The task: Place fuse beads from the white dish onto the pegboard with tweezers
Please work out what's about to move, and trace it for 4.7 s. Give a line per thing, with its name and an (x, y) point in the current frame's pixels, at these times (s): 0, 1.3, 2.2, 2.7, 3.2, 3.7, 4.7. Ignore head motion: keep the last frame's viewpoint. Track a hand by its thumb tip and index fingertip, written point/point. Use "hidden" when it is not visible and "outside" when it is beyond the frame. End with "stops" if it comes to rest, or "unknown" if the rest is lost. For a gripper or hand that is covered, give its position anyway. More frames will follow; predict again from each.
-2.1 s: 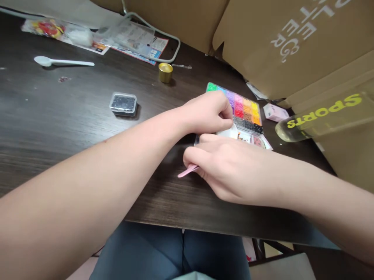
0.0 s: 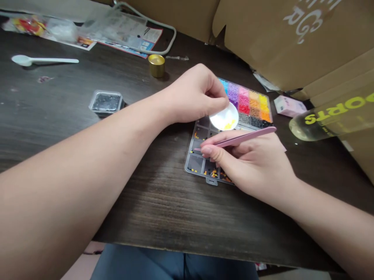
small white round dish: hidden (223, 127) (223, 111) (222, 112) (222, 112) (222, 112) (211, 96)
pink tweezers: (237, 141) (298, 123) (239, 130) (236, 130) (235, 129) (238, 130) (253, 104)
right hand: (199, 145)/(200, 160) (238, 125)/(244, 146) (215, 131)/(213, 150) (211, 130)/(210, 148) (211, 130)/(211, 149) (213, 131)/(213, 151) (222, 107)/(216, 123)

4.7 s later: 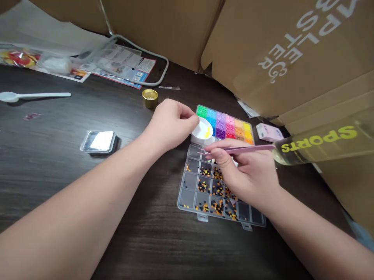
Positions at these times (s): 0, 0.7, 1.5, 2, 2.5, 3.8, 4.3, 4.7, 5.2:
small white round dish: (202, 128) (197, 122) (206, 126) (200, 149) (198, 152) (202, 149) (203, 149) (204, 148) (206, 153)
pink tweezers: (238, 149) (222, 144) (269, 168) (270, 154) (266, 155) (253, 156) (253, 154) (247, 153) (266, 155)
left hand: (191, 120)/(196, 125) (186, 116)/(192, 122) (203, 119)/(203, 125) (205, 138)/(200, 142) (208, 142)/(199, 146) (209, 138)/(195, 147) (209, 138)/(196, 145) (209, 138)/(196, 145) (214, 145)/(204, 151)
right hand: (212, 149)/(207, 162) (202, 144)/(202, 160) (236, 160)/(234, 181) (241, 152)/(243, 172) (239, 153)/(244, 175) (230, 154)/(239, 177) (229, 152)/(234, 172) (226, 150)/(230, 170) (243, 149)/(234, 169)

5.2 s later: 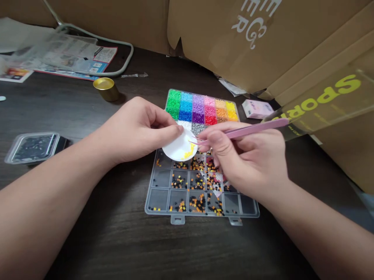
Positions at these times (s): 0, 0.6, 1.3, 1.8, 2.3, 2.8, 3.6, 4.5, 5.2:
pink tweezers: (240, 132) (236, 136) (232, 137) (231, 136) (230, 136) (229, 136) (241, 130) (228, 136) (232, 131)
left hand: (186, 133)/(179, 142) (185, 128)/(176, 141) (188, 125)/(176, 141) (187, 126)/(175, 142) (187, 127)/(175, 142) (188, 128)/(175, 142) stops
right hand: (208, 129)/(208, 157) (200, 141)/(226, 166) (203, 141)/(226, 167) (202, 142)/(223, 167) (198, 142)/(215, 164) (199, 141)/(223, 166) (205, 133)/(215, 158) (196, 144)/(217, 164) (201, 136)/(216, 162)

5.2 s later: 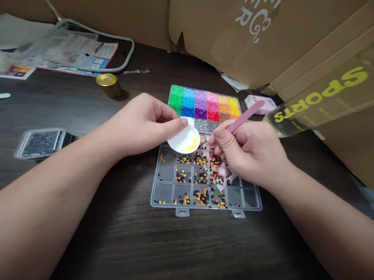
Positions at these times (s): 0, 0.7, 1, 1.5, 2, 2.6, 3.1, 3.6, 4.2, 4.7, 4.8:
small white round dish: (184, 138) (182, 129) (182, 129) (183, 130) (184, 131) (183, 124) (184, 127) (181, 124) (180, 126) stops
pink tweezers: (235, 125) (230, 126) (227, 128) (223, 131) (226, 129) (227, 128) (215, 131) (213, 132) (215, 130) (220, 128) (238, 124)
left hand: (191, 125)/(181, 138) (188, 116)/(175, 132) (187, 115)/(175, 132) unknown
right hand: (204, 130)/(218, 156) (201, 129)/(215, 153) (201, 132)/(208, 153) (201, 135)/(206, 155) (205, 131)/(211, 155) (201, 128)/(204, 152) (193, 133)/(201, 157) (191, 134)/(194, 155) (194, 134)/(196, 154) (197, 130)/(198, 151) (204, 121)/(201, 146)

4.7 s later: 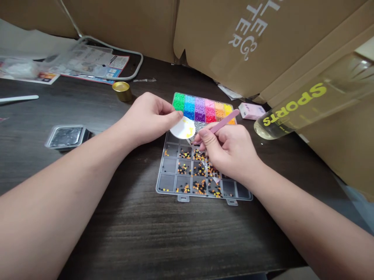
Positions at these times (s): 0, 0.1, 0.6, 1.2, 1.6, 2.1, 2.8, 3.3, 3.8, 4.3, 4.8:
pink tweezers: (216, 128) (229, 123) (212, 139) (211, 141) (210, 140) (209, 141) (225, 121) (221, 137) (222, 135) (214, 137) (227, 120)
right hand: (196, 128)/(197, 148) (202, 120)/(200, 142) (186, 143)/(200, 163) (186, 145)/(201, 164) (185, 145)/(201, 164) (185, 144)/(200, 165) (202, 117)/(201, 143) (198, 141)/(205, 159) (197, 140)/(202, 156) (193, 141)/(199, 158) (199, 119)/(199, 143)

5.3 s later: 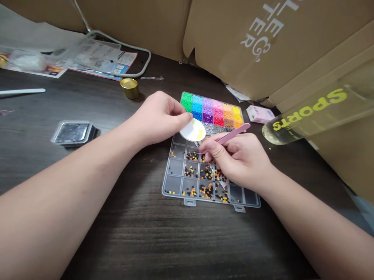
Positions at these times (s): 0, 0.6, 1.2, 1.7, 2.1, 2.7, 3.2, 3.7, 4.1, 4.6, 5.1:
pink tweezers: (224, 139) (219, 141) (221, 141) (222, 141) (223, 140) (229, 142) (222, 143) (242, 133) (235, 138) (220, 145) (237, 140)
right hand: (202, 141)/(208, 163) (199, 143)/(204, 164) (197, 144)/(209, 166) (201, 145)/(213, 166) (202, 143)/(207, 164) (204, 143)/(211, 166) (200, 147)/(207, 170) (211, 130)/(209, 156) (205, 140)/(208, 164) (198, 147)/(206, 171) (206, 138)/(207, 162)

